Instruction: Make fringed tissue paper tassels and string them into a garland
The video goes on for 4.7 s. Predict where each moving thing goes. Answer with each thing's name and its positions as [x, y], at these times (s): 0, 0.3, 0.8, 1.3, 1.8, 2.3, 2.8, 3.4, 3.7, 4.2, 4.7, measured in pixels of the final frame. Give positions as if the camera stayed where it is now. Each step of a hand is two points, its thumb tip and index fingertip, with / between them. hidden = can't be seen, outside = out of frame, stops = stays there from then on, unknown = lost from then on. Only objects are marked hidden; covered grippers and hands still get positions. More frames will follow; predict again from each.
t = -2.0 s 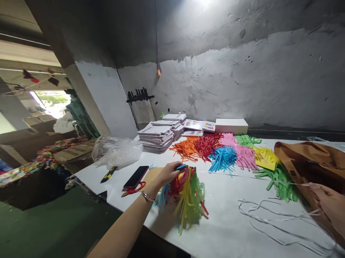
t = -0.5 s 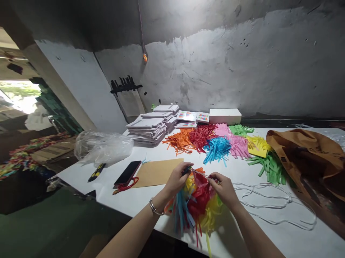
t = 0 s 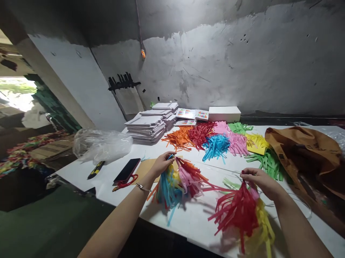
multicolored tassel garland on white string: [210, 195] [211, 192] [219, 195] [206, 195] [205, 198] [208, 198] [207, 204] [206, 206] [204, 206] [202, 205] [196, 201]
left hand: [176, 159]/[177, 154] [175, 158]/[175, 155] [184, 174]/[188, 166] [222, 190]/[225, 194] [212, 186]/[213, 192] [226, 194]/[226, 193] [195, 182]/[195, 181] [194, 188]/[195, 189] [191, 184]/[193, 183] [176, 178]/[178, 175] [170, 171]/[172, 167]
right hand: [238, 176]/[242, 179] [242, 178]/[248, 181] [242, 180]/[245, 184] [236, 189]/[238, 194] [235, 198]/[230, 189] [236, 197]/[236, 200] [241, 194]/[239, 195] [258, 196]/[252, 197] [245, 203]/[232, 196] [254, 193]/[248, 189] [231, 206]/[225, 203]

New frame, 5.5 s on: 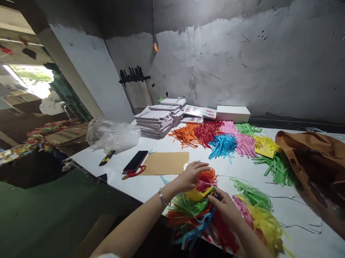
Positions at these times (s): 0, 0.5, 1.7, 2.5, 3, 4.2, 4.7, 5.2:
multicolored tassel garland on white string: [208, 208] [212, 200] [229, 187] [226, 186] [228, 185] [228, 187] [234, 190] [213, 175]
left hand: [199, 179]/[212, 173] [195, 157]/[197, 158] [212, 171]/[215, 170] [209, 145]/[208, 146] [207, 148]/[207, 148] [202, 163]/[203, 162] [228, 170]/[233, 169] [196, 142]/[197, 140]

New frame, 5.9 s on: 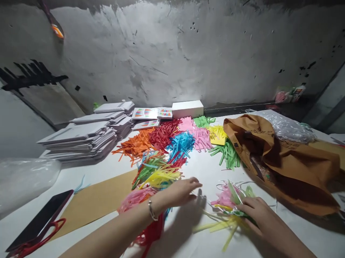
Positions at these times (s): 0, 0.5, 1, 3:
multicolored tassel garland on white string: [162, 197] [176, 196] [178, 196] [172, 195]
left hand: [193, 196]/[202, 187] [188, 161]/[188, 165] [178, 164]/[176, 168] [224, 196]/[221, 200]
right hand: [247, 216]/[234, 210] [250, 232]/[237, 219] [250, 186]/[245, 177] [323, 152]/[319, 151]

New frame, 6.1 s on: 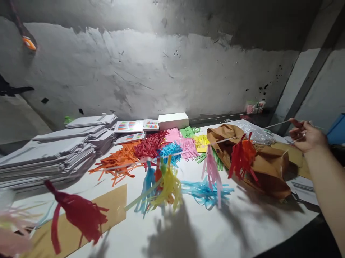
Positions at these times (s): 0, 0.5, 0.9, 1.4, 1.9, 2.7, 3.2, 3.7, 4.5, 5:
multicolored tassel garland on white string: [159, 186] [145, 221] [139, 219] [154, 216] [146, 220] [143, 220] [148, 214] [146, 216] [87, 233] [86, 235]
blue tissue tassel: [205, 192] [216, 196] [192, 195] [192, 195] [192, 195] [203, 202] [207, 196] [206, 196] [195, 193] [193, 191]
orange tissue tassel: [248, 152] [237, 175] [227, 176] [232, 176] [232, 176] [224, 183] [227, 181] [231, 181] [227, 188] [227, 195]
right hand: [299, 118]/[290, 119] [268, 136]/[267, 136] [225, 160]/[224, 158] [170, 186]/[170, 180] [175, 186]/[173, 189] [216, 172]/[212, 170] [230, 186]/[223, 176] [241, 177]/[235, 177] [236, 181]/[230, 178] [238, 185]/[232, 186]

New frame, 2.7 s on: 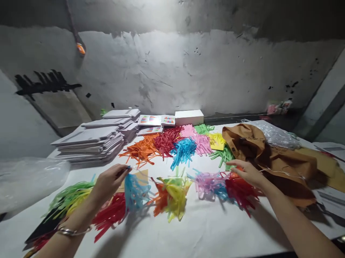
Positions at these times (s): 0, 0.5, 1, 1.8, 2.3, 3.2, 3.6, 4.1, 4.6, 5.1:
multicolored tassel garland on white string: [164, 197] [166, 195] [167, 195] [126, 197] [125, 199] [110, 208] [117, 208] [133, 193] [138, 191] [137, 191]
blue tissue tassel: [220, 190] [220, 189] [221, 186] [211, 182] [207, 182] [212, 187] stops
orange tissue tassel: [238, 179] [240, 179] [245, 179] [240, 184] [240, 191] [237, 189] stops
right hand: [231, 168]/[227, 165] [244, 184]/[237, 173] [257, 176]/[250, 176] [252, 179]/[244, 176] [253, 183]/[246, 183] [207, 213]/[205, 215] [211, 214]/[208, 217] [215, 210]/[213, 215] [237, 192]/[236, 196] [234, 192]/[231, 194]

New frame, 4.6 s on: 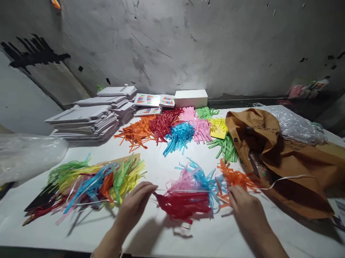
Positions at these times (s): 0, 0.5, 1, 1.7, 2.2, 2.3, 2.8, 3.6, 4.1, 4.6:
blue tissue tassel: [206, 185] [206, 185] [206, 185] [206, 185] [206, 185] [200, 185] [199, 186] [197, 223] stops
orange tissue tassel: [234, 181] [234, 181] [234, 181] [224, 197] [249, 187] [244, 192] stops
left hand: [151, 191]/[158, 188] [178, 197]/[178, 178] [121, 180]/[124, 179] [198, 199]/[200, 204] [163, 195]/[165, 197] [175, 199]/[177, 203] [191, 205]/[194, 207] [196, 206]/[192, 216] [196, 209]/[192, 217] [193, 204]/[197, 212]
right hand: [230, 192]/[228, 195] [225, 195]/[222, 196] [249, 197]/[246, 197] [212, 190]/[206, 184] [226, 189]/[222, 184] [209, 199]/[209, 199] [214, 198]/[211, 200] [197, 207]/[198, 212] [197, 207]/[195, 212] [202, 206]/[198, 208]

